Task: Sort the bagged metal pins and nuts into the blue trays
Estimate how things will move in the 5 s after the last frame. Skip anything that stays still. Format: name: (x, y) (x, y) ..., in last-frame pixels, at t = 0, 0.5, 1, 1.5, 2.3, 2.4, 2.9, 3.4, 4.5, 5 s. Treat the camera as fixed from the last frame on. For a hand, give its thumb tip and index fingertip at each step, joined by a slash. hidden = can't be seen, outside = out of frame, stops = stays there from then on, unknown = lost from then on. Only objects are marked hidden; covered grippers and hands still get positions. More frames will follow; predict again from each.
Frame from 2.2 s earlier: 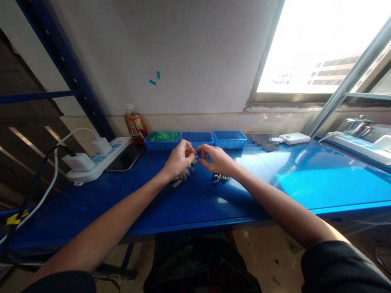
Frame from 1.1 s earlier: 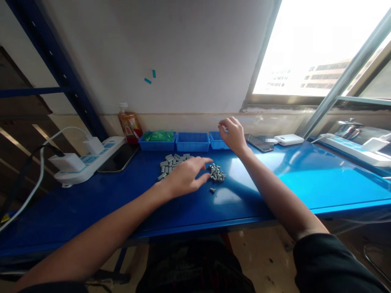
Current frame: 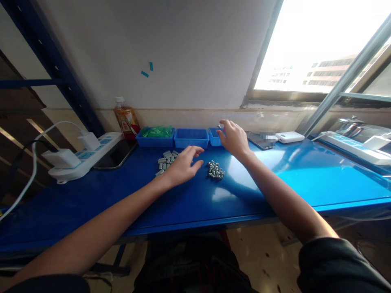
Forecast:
left hand: (203, 161)/(205, 153) (199, 172)/(210, 164) (196, 169)/(200, 172) (196, 147)/(194, 156) (199, 159)/(198, 158) (200, 155)/(195, 152) (209, 173)/(211, 167) (198, 157)/(195, 156) (205, 174)/(207, 171) (197, 154)/(198, 156)

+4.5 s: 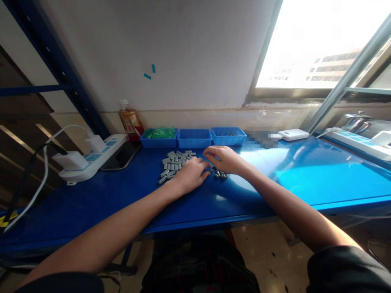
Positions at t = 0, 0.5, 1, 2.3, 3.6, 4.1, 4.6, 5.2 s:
pile of gray metal pins: (175, 164) (175, 164) (175, 164) (179, 169) (185, 159) (177, 157) stops
pile of small metal screws: (221, 174) (221, 174) (221, 174) hidden (213, 160) (212, 171) stops
left hand: (209, 172)/(210, 170) (200, 153)/(201, 155) (216, 174)/(219, 170) (183, 146)/(190, 146) (194, 166)/(190, 153) (198, 162)/(205, 157) (202, 171)/(202, 170) (202, 157)/(201, 167)
right hand: (207, 156)/(204, 157) (204, 160)/(202, 154) (224, 135)/(227, 128) (192, 172)/(192, 170) (203, 164)/(206, 163) (215, 151)/(216, 155) (208, 158)/(206, 163) (205, 158)/(204, 159)

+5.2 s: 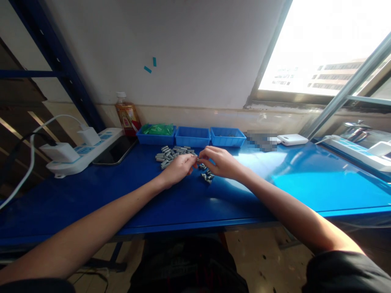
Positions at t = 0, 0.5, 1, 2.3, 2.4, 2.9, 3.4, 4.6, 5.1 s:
left hand: (198, 156)/(197, 167) (202, 173)/(201, 173) (201, 157)/(200, 164) (203, 175)/(201, 172) (202, 175)/(201, 171) (200, 175)/(200, 177) (196, 170)/(198, 165) (199, 168)/(200, 167) (202, 160)/(198, 151)
right hand: (202, 159)/(201, 159) (213, 149)/(212, 144) (202, 157)/(201, 157) (223, 139)/(227, 140) (213, 146)/(215, 146) (209, 163)/(202, 164) (202, 170)/(201, 172) (221, 145)/(218, 148) (204, 162)/(199, 162)

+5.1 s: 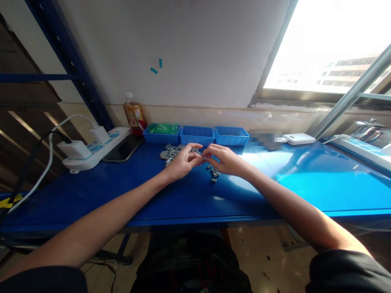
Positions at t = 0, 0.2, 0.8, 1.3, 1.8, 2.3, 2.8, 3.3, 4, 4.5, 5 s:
small metal screw: hidden hidden hidden hidden hidden hidden hidden hidden hidden (202, 150) (235, 115)
left hand: (206, 158)/(202, 149) (202, 154)/(203, 150) (203, 167)/(207, 160) (202, 166)/(205, 164) (203, 168)/(206, 168) (203, 160)/(202, 163) (201, 154)/(203, 160) (204, 161)/(205, 162) (208, 169)/(211, 164) (203, 148)/(201, 158) (212, 173)/(217, 167)
right hand: (207, 160)/(203, 160) (210, 151)/(210, 152) (239, 139)/(239, 138) (240, 156)/(237, 155) (254, 162)/(255, 164) (222, 136)/(222, 130) (209, 144)/(207, 145) (213, 157)/(210, 153) (228, 125)/(227, 125) (206, 156)/(204, 153) (235, 123)/(235, 122)

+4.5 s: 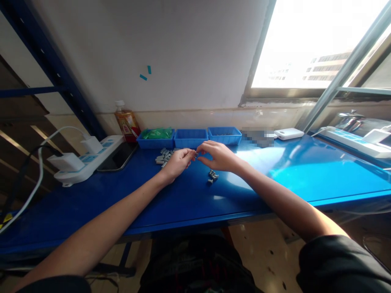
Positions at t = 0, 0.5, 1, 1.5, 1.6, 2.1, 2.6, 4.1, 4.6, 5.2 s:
small metal screw: (196, 153) (225, 116) hidden hidden hidden hidden hidden hidden hidden hidden
small metal screw: hidden hidden hidden (217, 128) (224, 120) hidden hidden hidden hidden hidden
left hand: (197, 151)/(195, 161) (207, 174)/(212, 168) (196, 167)/(198, 168) (209, 185)/(213, 179) (209, 184)/(212, 182) (201, 156)/(198, 166) (210, 176)/(212, 174) (193, 158)/(196, 160) (191, 169)/(194, 172) (194, 153)/(191, 150)
right hand: (200, 158)/(198, 155) (226, 124)/(225, 123) (210, 176)/(208, 172) (218, 131)/(219, 131) (223, 126)/(224, 125) (200, 163)/(198, 162) (221, 138)/(222, 134) (201, 168)/(196, 160) (212, 135)/(209, 133) (197, 153)/(195, 150)

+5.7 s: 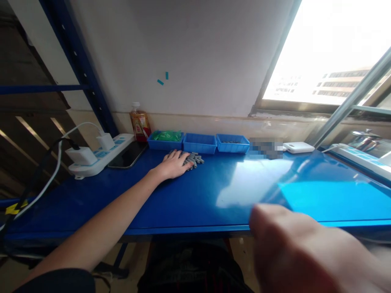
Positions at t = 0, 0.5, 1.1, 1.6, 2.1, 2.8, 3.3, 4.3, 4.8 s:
blue plastic tray: (199, 143) (199, 143) (200, 144) (200, 150) (199, 149) (197, 148) (197, 148) (194, 151) (197, 151)
pile of gray metal pins: (189, 160) (188, 162) (189, 164) (185, 171) stops
gray metal pin: hidden hidden hidden hidden (171, 149) (194, 152) hidden hidden hidden
left hand: (192, 162)/(188, 155) (192, 160)/(189, 154) (185, 154)/(187, 153) (174, 155)/(177, 153) (176, 155)/(174, 151) (196, 145)/(191, 155) (177, 154)/(175, 156) (178, 160)/(174, 161) (180, 161)/(174, 162)

